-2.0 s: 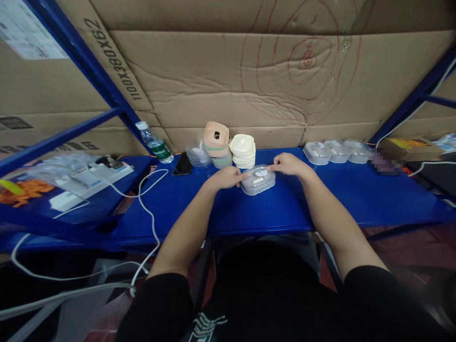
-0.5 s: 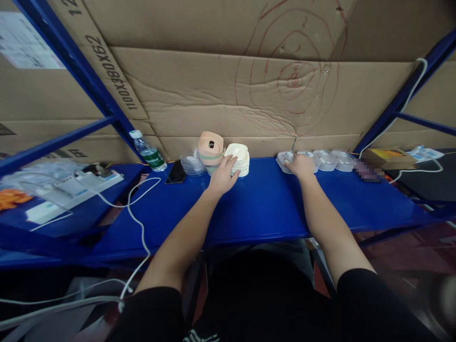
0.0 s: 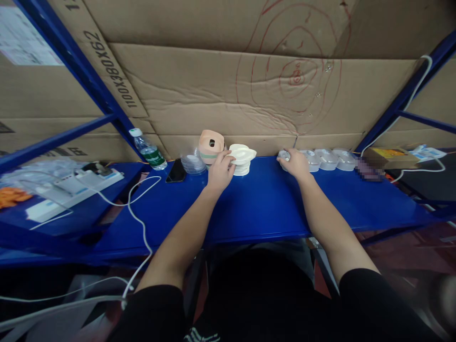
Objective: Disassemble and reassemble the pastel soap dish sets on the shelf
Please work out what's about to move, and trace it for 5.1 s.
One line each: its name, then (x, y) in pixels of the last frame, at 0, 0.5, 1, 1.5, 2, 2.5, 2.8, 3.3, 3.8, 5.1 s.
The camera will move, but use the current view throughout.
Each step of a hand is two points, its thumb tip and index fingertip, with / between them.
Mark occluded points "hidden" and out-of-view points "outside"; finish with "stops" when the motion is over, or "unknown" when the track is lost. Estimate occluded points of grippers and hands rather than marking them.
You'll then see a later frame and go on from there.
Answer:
cream soap dish base: (242, 154) (252, 169) (250, 192) stops
pink slotted soap tray: (212, 143) (212, 143) (212, 143) (212, 143) (210, 137) (248, 154) (249, 159) (247, 174) (247, 183) (247, 190)
left hand: (233, 164)/(235, 161) (240, 166)/(237, 168) (241, 188)/(229, 194) (198, 151)/(191, 145) (209, 154)/(205, 151) (230, 160)/(229, 167) (231, 158)/(232, 170) (232, 167)/(229, 183) (232, 176)/(226, 190) (221, 161)/(215, 170)
right hand: (279, 158)/(283, 150) (263, 162)/(271, 171) (255, 186)/(267, 188) (254, 186)/(266, 188) (254, 186)/(265, 188) (260, 158)/(261, 146) (262, 156)/(266, 159) (258, 170)/(264, 175) (254, 183)/(264, 186) (251, 185)/(263, 189)

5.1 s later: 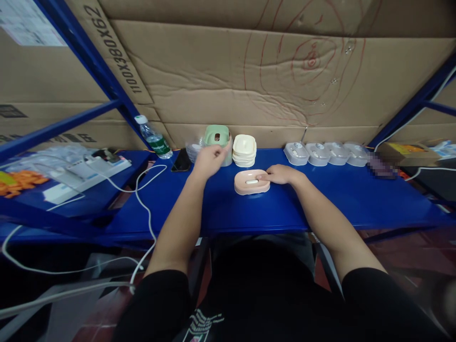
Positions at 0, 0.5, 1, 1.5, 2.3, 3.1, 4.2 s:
clear plastic lid: (194, 149) (198, 149) (188, 135) (213, 116) (250, 171) (251, 177) (257, 176)
left hand: (226, 151)/(220, 160) (201, 152)/(196, 143) (195, 144)/(189, 140) (198, 139)/(205, 138) (238, 160)/(231, 178) (241, 173)/(232, 184) (251, 171)/(240, 184)
right hand: (256, 178)/(267, 182) (256, 178)/(267, 182) (255, 175)/(269, 181) (261, 156)/(264, 154) (256, 163)/(267, 174) (257, 169)/(270, 178) (250, 181)/(246, 173)

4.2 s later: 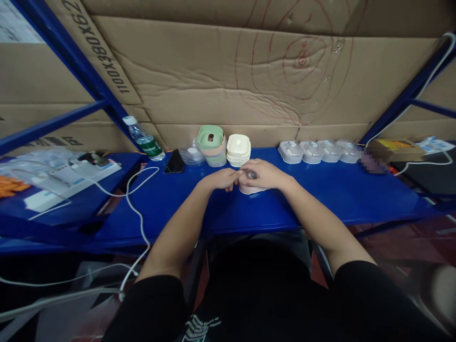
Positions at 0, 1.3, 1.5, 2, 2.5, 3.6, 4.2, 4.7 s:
pink slotted soap tray: (251, 184) (360, 172) stops
clear plastic lid: (252, 176) (360, 167) stops
cream soap dish base: (239, 144) (239, 144) (239, 144) (237, 145) (243, 126) (254, 180) (247, 185) (247, 185)
left hand: (246, 172)/(235, 184) (247, 180)/(240, 182) (247, 180)/(240, 181) (247, 182)/(241, 182) (247, 174)/(244, 171) (251, 194)/(255, 171) (229, 154)/(226, 148) (212, 150)/(209, 144)
right hand: (245, 181)/(240, 174) (346, 163)/(354, 159) (328, 155)/(333, 150) (240, 157)/(238, 151) (248, 146)/(248, 146) (258, 172)/(267, 176) (258, 178)/(265, 181) (258, 178)/(265, 181)

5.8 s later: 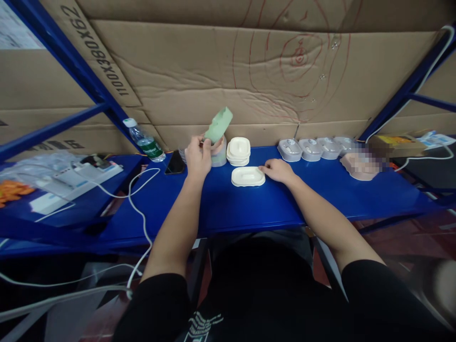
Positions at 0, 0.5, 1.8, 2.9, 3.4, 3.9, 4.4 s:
green slotted soap tray: (219, 125) (253, 153) (249, 173) stops
clear plastic lid: (191, 154) (191, 154) (191, 154) (191, 154) (193, 153) (191, 151) (171, 126)
left hand: (208, 139)/(206, 143) (234, 147)/(236, 161) (238, 168)/(231, 178) (194, 146)/(193, 146) (192, 154)/(189, 151) (193, 152)/(189, 152) (167, 133)/(171, 138)
right hand: (260, 167)/(265, 172) (264, 152)/(268, 160) (257, 165)/(269, 180) (255, 169)/(268, 182) (254, 169)/(267, 181) (254, 169)/(267, 181) (256, 169)/(267, 177)

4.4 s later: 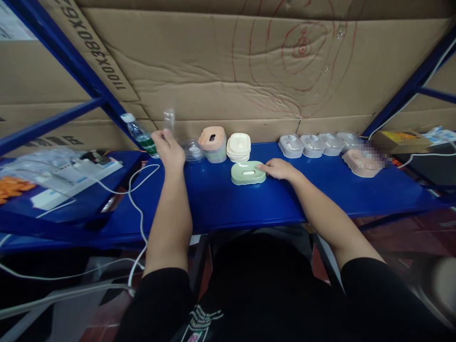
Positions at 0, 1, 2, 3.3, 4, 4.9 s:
green slotted soap tray: (248, 172) (248, 172) (248, 172) (325, 167) (343, 165) (343, 165)
clear plastic lid: (169, 122) (249, 156) (248, 168) (327, 160) (344, 160) (344, 160)
left hand: (165, 129)/(169, 134) (236, 152)/(229, 168) (239, 164)/(229, 179) (249, 170)/(243, 174) stops
right hand: (256, 165)/(267, 174) (259, 155)/(267, 167) (255, 165)/(268, 176) (314, 157)/(321, 152) (309, 148)/(316, 149) (298, 146)/(307, 137)

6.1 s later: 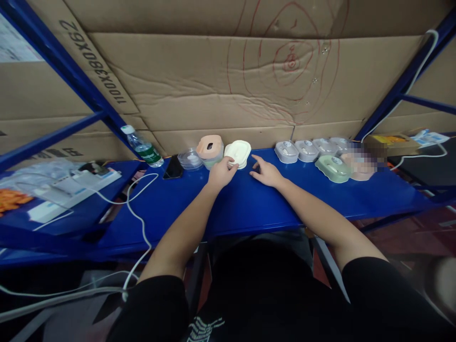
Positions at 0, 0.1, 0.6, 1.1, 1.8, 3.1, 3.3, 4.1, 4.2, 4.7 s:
cream soap dish base: (238, 152) (238, 151) (248, 159) (251, 174) (249, 184) stops
pink slotted soap tray: (209, 146) (209, 146) (209, 146) (209, 146) (209, 146) (236, 138) (251, 157) (250, 169) (249, 170) (248, 177)
left hand: (237, 165)/(234, 163) (237, 165)/(233, 165) (238, 168)/(234, 169) (242, 178)/(235, 179) (242, 180)/(236, 182) (228, 154)/(224, 157) (239, 160)/(234, 167) unknown
right hand: (251, 173)/(251, 155) (251, 174)/(252, 155) (260, 162)/(257, 156) (262, 156)/(269, 171) (259, 176)/(266, 180) (258, 169)/(260, 161) (259, 162)/(264, 142) (259, 161)/(260, 156) (259, 163)/(259, 157) (258, 173)/(256, 172)

